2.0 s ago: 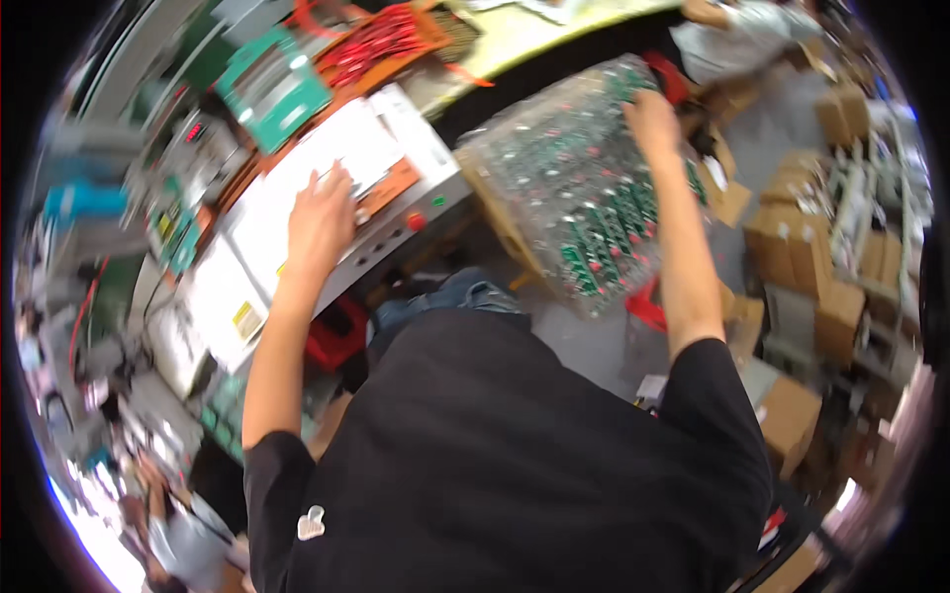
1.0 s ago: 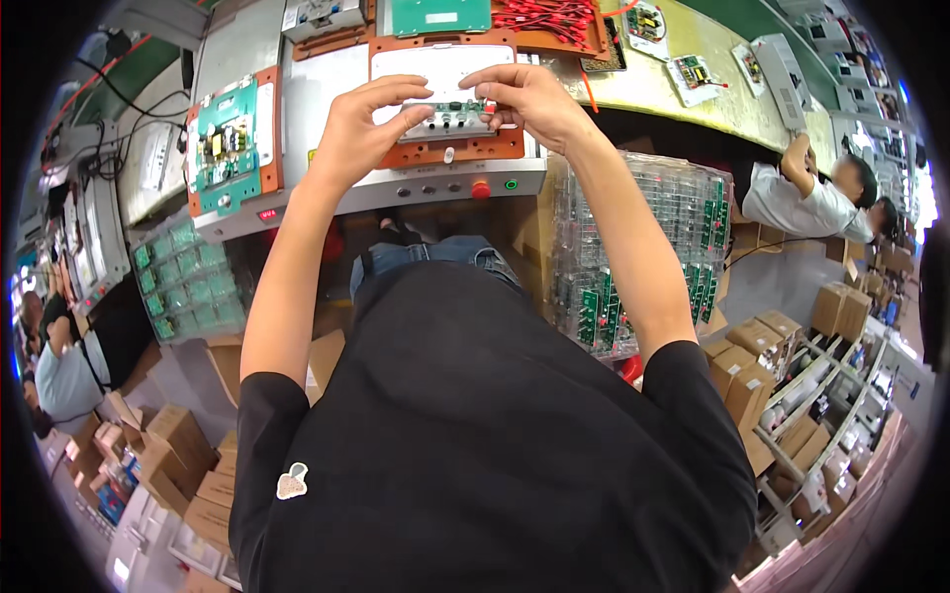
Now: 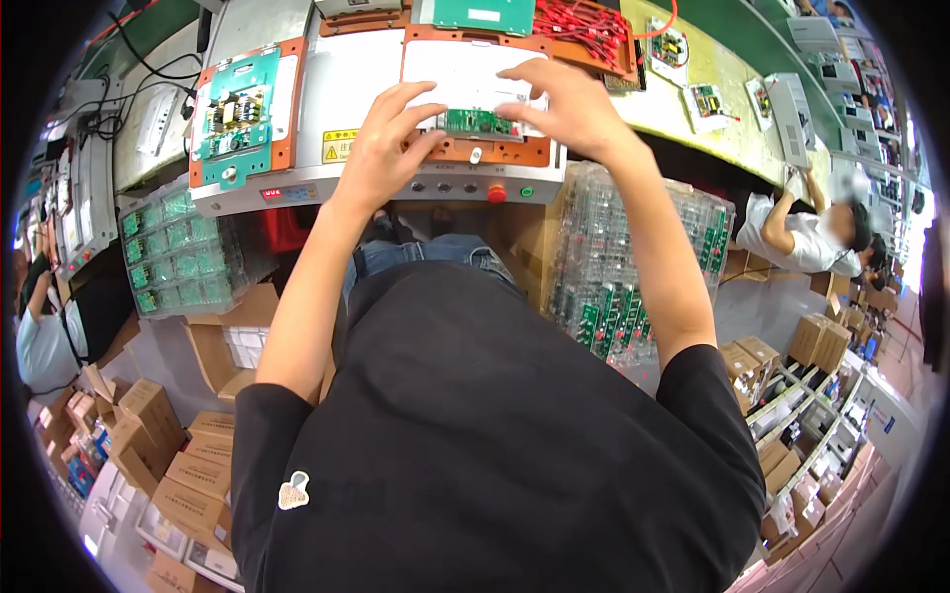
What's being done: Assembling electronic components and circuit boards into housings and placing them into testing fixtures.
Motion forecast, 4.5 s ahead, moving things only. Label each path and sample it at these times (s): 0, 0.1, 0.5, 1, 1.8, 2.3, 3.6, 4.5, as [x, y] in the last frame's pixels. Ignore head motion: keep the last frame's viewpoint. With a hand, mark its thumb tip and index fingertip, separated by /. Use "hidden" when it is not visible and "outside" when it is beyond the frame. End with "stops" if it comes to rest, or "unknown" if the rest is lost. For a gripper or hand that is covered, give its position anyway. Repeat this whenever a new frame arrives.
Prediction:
narrow green circuit board: [478, 122] [473, 122] [593, 49] stops
green hinged fixture lid: [481, 13] [481, 13] outside [468, 86] [595, 30] stops
power board with yellow transformer: hidden hidden hidden hidden [184, 273] [191, 304] [561, 103] [596, 21]
left hand: [439, 132]/[440, 111] [431, 140]/[430, 117] [400, 164]/[402, 148] [372, 179]/[372, 166] [210, 256]/[195, 253] [194, 307]/[188, 309] [513, 114]/[513, 97] [341, 193]/[343, 179]
right hand: [509, 103]/[509, 74] [512, 35]/[515, 16] outside [507, 153]/[501, 138] [630, 100]/[634, 96] [482, 205]/[472, 200] [552, 118]/[553, 92] [501, 174]/[494, 198]

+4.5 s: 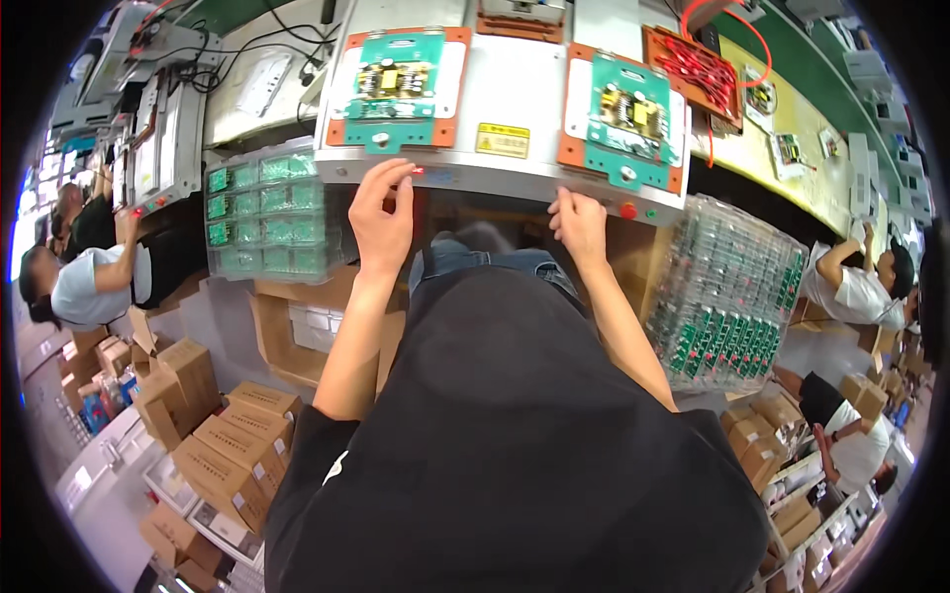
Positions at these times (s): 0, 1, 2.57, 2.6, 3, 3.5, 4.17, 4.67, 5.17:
white housing with circuit boards: [395, 80] [395, 80] [433, 200] [441, 203] [488, 219] [545, 151] [557, 144] [583, 163] [573, 150]
green hinged fixture lid: [393, 87] [422, 92] outside stops
short red connector cable: hidden hidden hidden hidden hidden [701, 65] [609, 153] [622, 159] [615, 150]
left hand: [409, 180]/[413, 168] [447, 146]/[444, 138] [367, 209]/[376, 172] [375, 216]/[385, 176] [430, 238]/[416, 199] [489, 171]/[474, 134] [521, 198]/[476, 129] [543, 212]/[506, 151] [534, 197]/[488, 129]
right hand: [559, 188]/[551, 211] [539, 225]/[540, 229] [602, 75]/[602, 67] [656, 58]/[654, 50] [656, 61]/[647, 53] [707, 69]/[705, 61] [626, 167]/[625, 156] [635, 174]/[636, 163] [627, 167]/[632, 156]

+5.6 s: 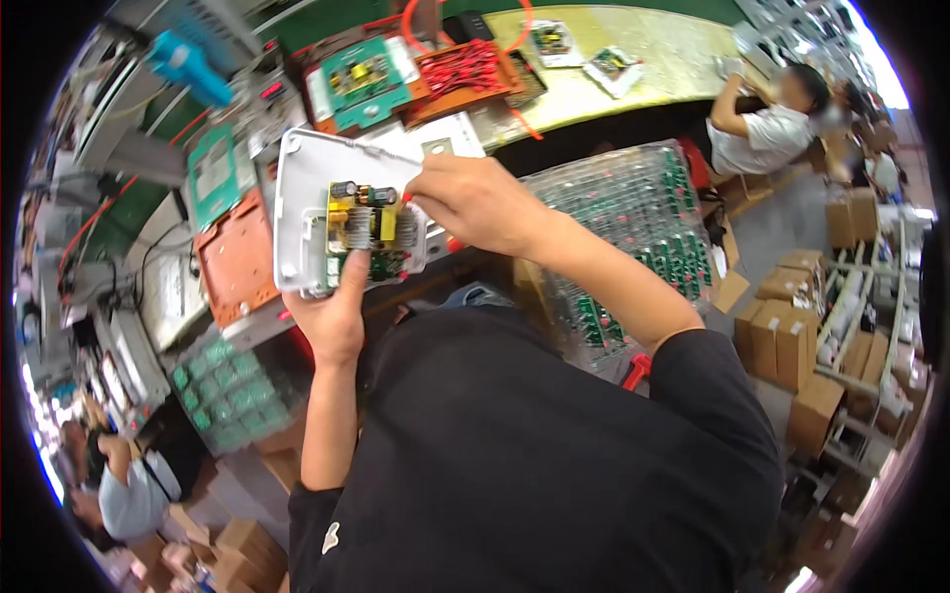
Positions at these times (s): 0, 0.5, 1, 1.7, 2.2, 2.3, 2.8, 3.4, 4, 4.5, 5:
white housing with circuit boards: [350, 212] [506, 127] [623, 90] hidden hidden hidden hidden [600, 42] stops
short red connector cable: [407, 197] [522, 128] hidden hidden hidden hidden hidden hidden hidden hidden hidden
white plastic housing: [166, 289] hidden hidden [170, 300] [156, 329] [192, 347] [191, 291] [208, 286] [202, 286] [202, 285] [165, 325]
narrow green circuit board: hidden hidden hidden hidden hidden hidden [645, 227] [681, 196] [677, 181] [660, 173] [194, 335]
left hand: [359, 251]/[324, 221] [397, 189]/[408, 180] [354, 283]/[353, 257] [196, 299]/[176, 289] [178, 371]/[163, 347] [210, 362]/[210, 330] [188, 329]/[201, 296] [212, 284]/[217, 260] [203, 295]/[206, 264] [203, 296]/[205, 266] [219, 287]/[229, 277]
right hand: [421, 198]/[413, 186] [552, 147]/[537, 142] [637, 72]/[627, 71] [398, 315]/[415, 303] [592, 308]/[587, 289] [632, 312]/[630, 294] [651, 230]/[654, 225] [682, 209]/[689, 204] [677, 197]/[683, 190] [667, 179]/[673, 177] [264, 273]/[266, 270]

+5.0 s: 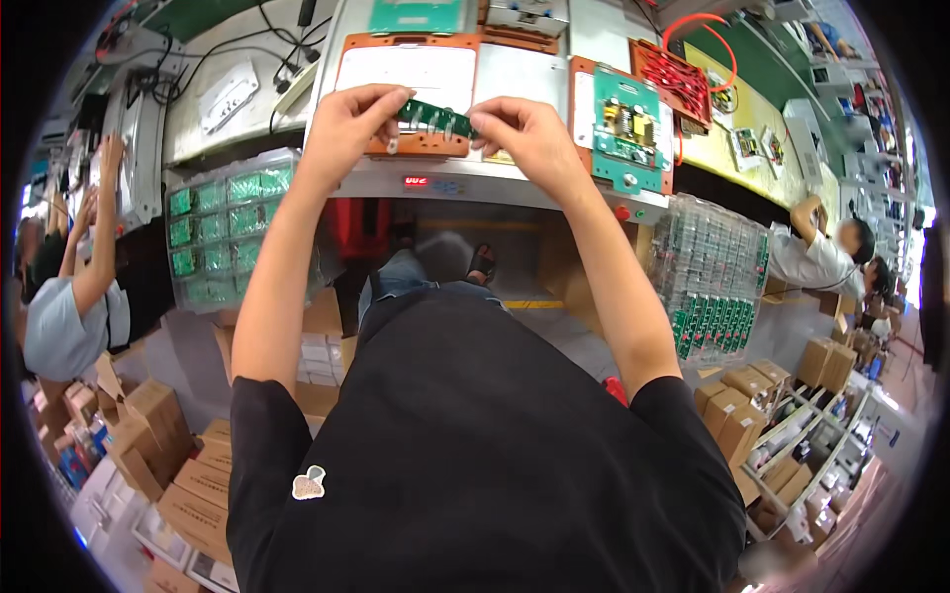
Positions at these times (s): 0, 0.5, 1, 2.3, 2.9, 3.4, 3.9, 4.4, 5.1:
green hinged fixture lid: [417, 13] [417, 13] [417, 13] [406, 77] [443, 13] stops
narrow green circuit board: [435, 119] [399, 103] [390, 109] hidden [376, 109] [376, 109] [376, 109] [376, 109] hidden
power board with yellow transformer: [183, 262] [183, 262] [183, 262] [183, 262] [208, 259] [245, 210] [395, 88] [439, 5] [439, 5]
left hand: [406, 98]/[414, 98] [381, 109]/[391, 95] [387, 123]/[392, 104] [446, 133]/[450, 120] [225, 262]/[211, 258] [350, 191]/[372, 191] [400, 139]/[403, 109] [313, 198]/[290, 159] [282, 201]/[258, 177]
right hand: [478, 121]/[471, 120] [455, 117]/[454, 103] [464, 109]/[458, 87] [504, 148]/[482, 128] [529, 180]/[505, 181] [385, 219]/[334, 196] [438, 138]/[435, 106] [501, 159]/[511, 127] [640, 229]/[642, 216]

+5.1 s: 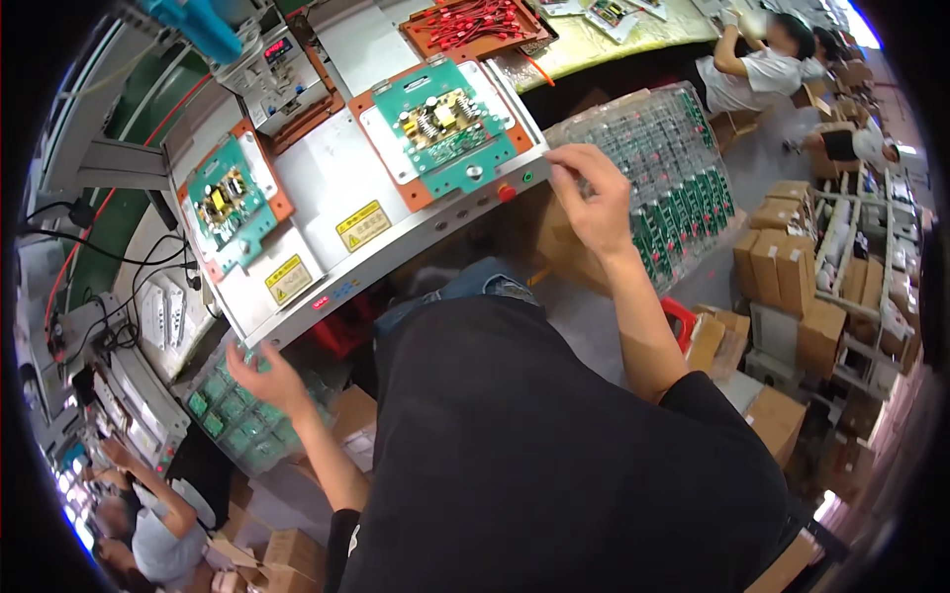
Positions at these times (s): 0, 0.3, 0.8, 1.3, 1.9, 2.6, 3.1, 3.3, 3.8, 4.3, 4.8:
white plastic housing: [438, 122] [438, 122] [438, 122] [438, 122] [414, 194] [395, 126] [437, 175] [463, 171] [466, 118] [595, 27] [586, 15]
narrow green circuit board: [451, 148] [451, 148] [451, 148] [451, 148] [414, 251] [420, 184] [439, 175] [445, 173] [459, 167] hidden hidden
green hinged fixture lid: [441, 126] [433, 125] [433, 120] [367, 31] stops
power board with yellow transformer: [438, 119] [438, 119] [438, 119] [438, 119] [412, 207] [414, 132] [469, 182] [477, 180] [462, 133] hidden hidden
short red connector cable: hidden hidden hidden hidden [416, 44] [466, 106] [475, 132] [481, 123] [515, 167] hidden hidden
left hand: [271, 337]/[242, 332] [447, 198]/[439, 176] [436, 195]/[440, 179] [392, 184]/[382, 170] [380, 258]/[364, 241] [403, 187]/[344, 176] [421, 224]/[373, 198] [434, 225]/[401, 199] [426, 166]/[395, 138] [434, 240]/[441, 243] [287, 327]/[284, 323]
right hand: [561, 168]/[554, 156] [594, 142]/[586, 132] [560, 168]/[550, 164] [412, 102]/[408, 100] [412, 45]/[410, 40] [482, 108]/[467, 105] [489, 140]/[484, 126] [495, 136]/[492, 123] [515, 118]/[510, 112] [569, 26]/[576, 22] outside

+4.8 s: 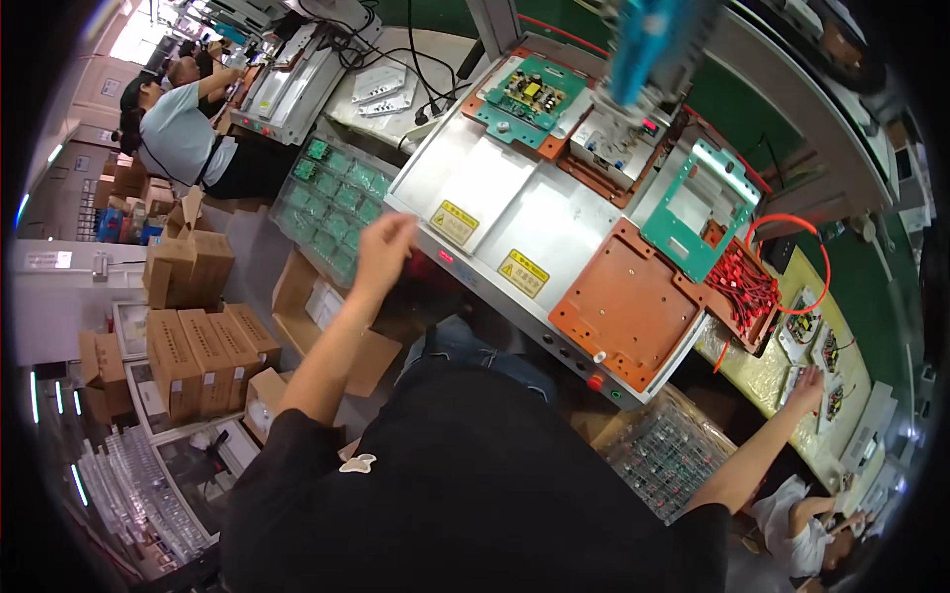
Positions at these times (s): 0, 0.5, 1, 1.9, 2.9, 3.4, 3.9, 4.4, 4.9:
white plastic housing: [799, 385] hidden hidden hidden [789, 428] stops
green hinged fixture lid: [699, 208] [699, 208] [699, 208] [699, 208] [699, 208] [699, 208] [663, 281] [632, 309] [672, 348]
white plastic housing: [378, 82] [388, 96] [323, 112] [598, 299] [604, 342] stops
narrow green circuit board: hidden hidden hidden [713, 487] [619, 316] [626, 337] [617, 337] [617, 337] hidden
left hand: [412, 227]/[416, 223] [401, 118]/[407, 99] [325, 128]/[325, 106] [563, 260]/[591, 250] [593, 305]/[608, 295] [601, 346]/[609, 326] [578, 364]/[586, 356] [598, 360]/[609, 354] [384, 195]/[380, 185]
right hand: [816, 370]/[814, 363] [733, 533]/[744, 524] [688, 526]/[700, 519] [705, 494]/[706, 499] [644, 323]/[644, 318] [722, 279]/[734, 265] [724, 317]/[720, 302] [618, 393]/[616, 365] [594, 415]/[580, 404]

